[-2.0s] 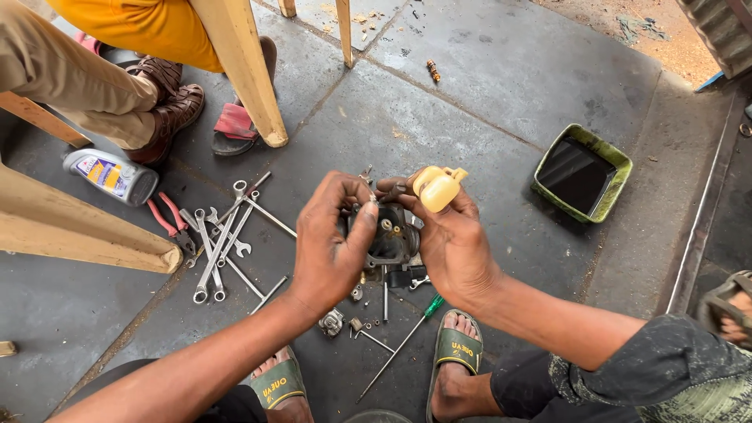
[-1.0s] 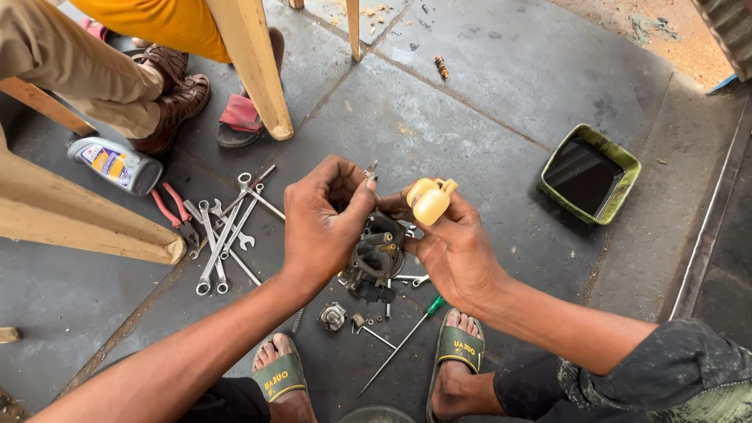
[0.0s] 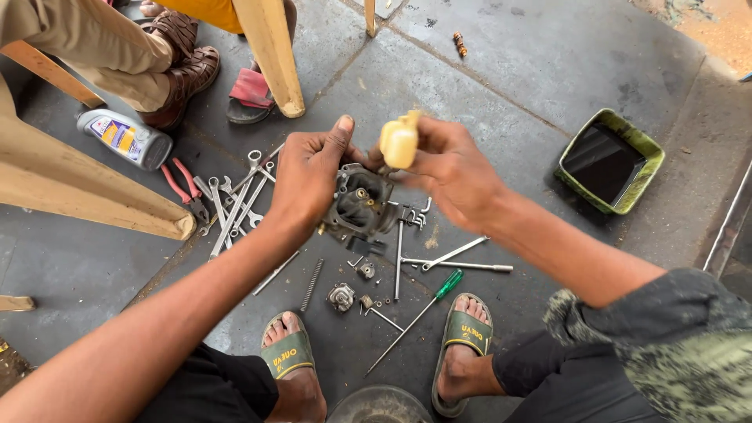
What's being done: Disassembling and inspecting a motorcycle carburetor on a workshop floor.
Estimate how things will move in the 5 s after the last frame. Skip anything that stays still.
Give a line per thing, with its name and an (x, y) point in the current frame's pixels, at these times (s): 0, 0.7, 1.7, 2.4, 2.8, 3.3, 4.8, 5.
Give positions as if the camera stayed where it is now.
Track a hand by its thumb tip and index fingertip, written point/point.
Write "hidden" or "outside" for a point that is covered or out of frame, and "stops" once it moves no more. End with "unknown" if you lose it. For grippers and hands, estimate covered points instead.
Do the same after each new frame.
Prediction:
grey metal carburetor body: (360, 203) (324, 201) (341, 280) (342, 325) (352, 322) (365, 324) (370, 311) (369, 304)
yellow plastic carburetor float: (399, 141) (337, 123) (386, 196) (401, 222) (401, 215) (410, 215) (403, 198) (397, 194)
left hand: (346, 118)/(359, 163) (335, 141)/(328, 144) (374, 213)/(372, 203) (383, 231)/(398, 248) (384, 220)/(404, 238) (394, 223)/(407, 246) (389, 206)/(402, 235) (385, 205)/(398, 230)
right hand: (396, 152)/(382, 138) (379, 162)/(377, 135) (374, 175)/(377, 172) (417, 205)/(414, 192) (413, 199)/(412, 187) (418, 197)/(421, 186) (411, 189)/(418, 177) (417, 172)/(422, 160)

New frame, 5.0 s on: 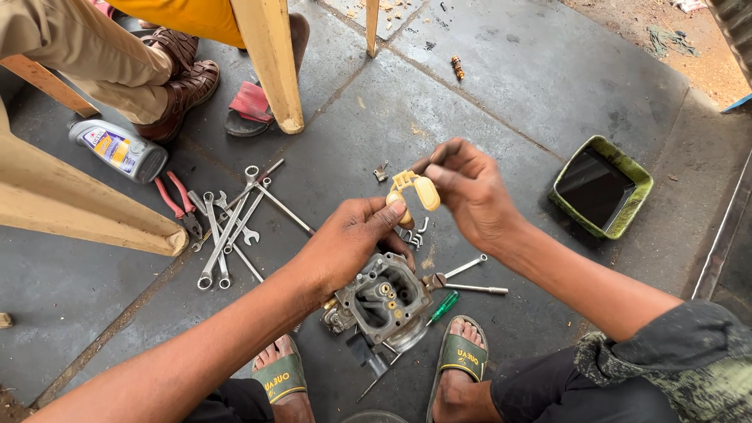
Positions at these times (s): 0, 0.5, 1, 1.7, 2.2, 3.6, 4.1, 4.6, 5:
grey metal carburetor body: (383, 301) (391, 262) (399, 262) (398, 243) (401, 240) (404, 233) (404, 231) (407, 215) (425, 219)
yellow plastic carburetor float: (412, 194) (390, 168) (399, 163) (421, 200) (410, 214) (402, 221) (405, 220) (404, 210) (424, 217)
left hand: (401, 204)/(411, 229) (386, 177)/(394, 199) (399, 176)/(408, 202) (371, 152)/(386, 188) (370, 139)/(388, 179) (368, 137)/(386, 170) (366, 136)/(384, 170) (368, 140)/(386, 170) (411, 207)/(419, 169)
right hand: (433, 173)/(437, 162) (394, 217)/(397, 155) (392, 189)/(403, 152) (418, 238)/(432, 190) (404, 255)/(418, 207) (399, 259)/(412, 208) (392, 274)/(396, 198) (404, 254)/(419, 134) (429, 253)/(431, 134)

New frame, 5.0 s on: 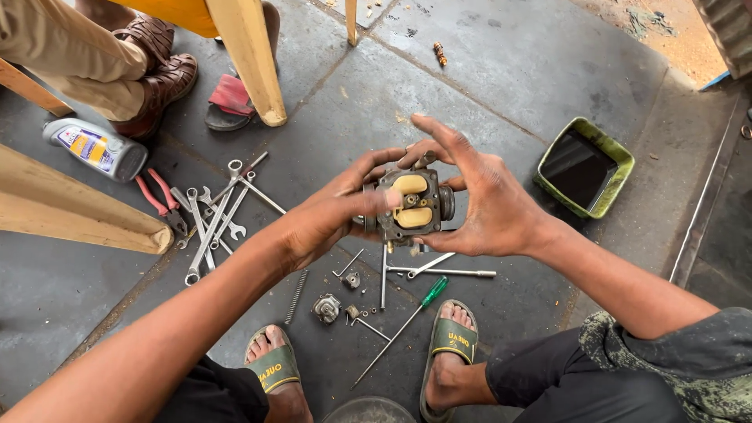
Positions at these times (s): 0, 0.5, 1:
left hand: (396, 190)/(405, 153) (396, 198)/(403, 157) (391, 194)/(399, 173)

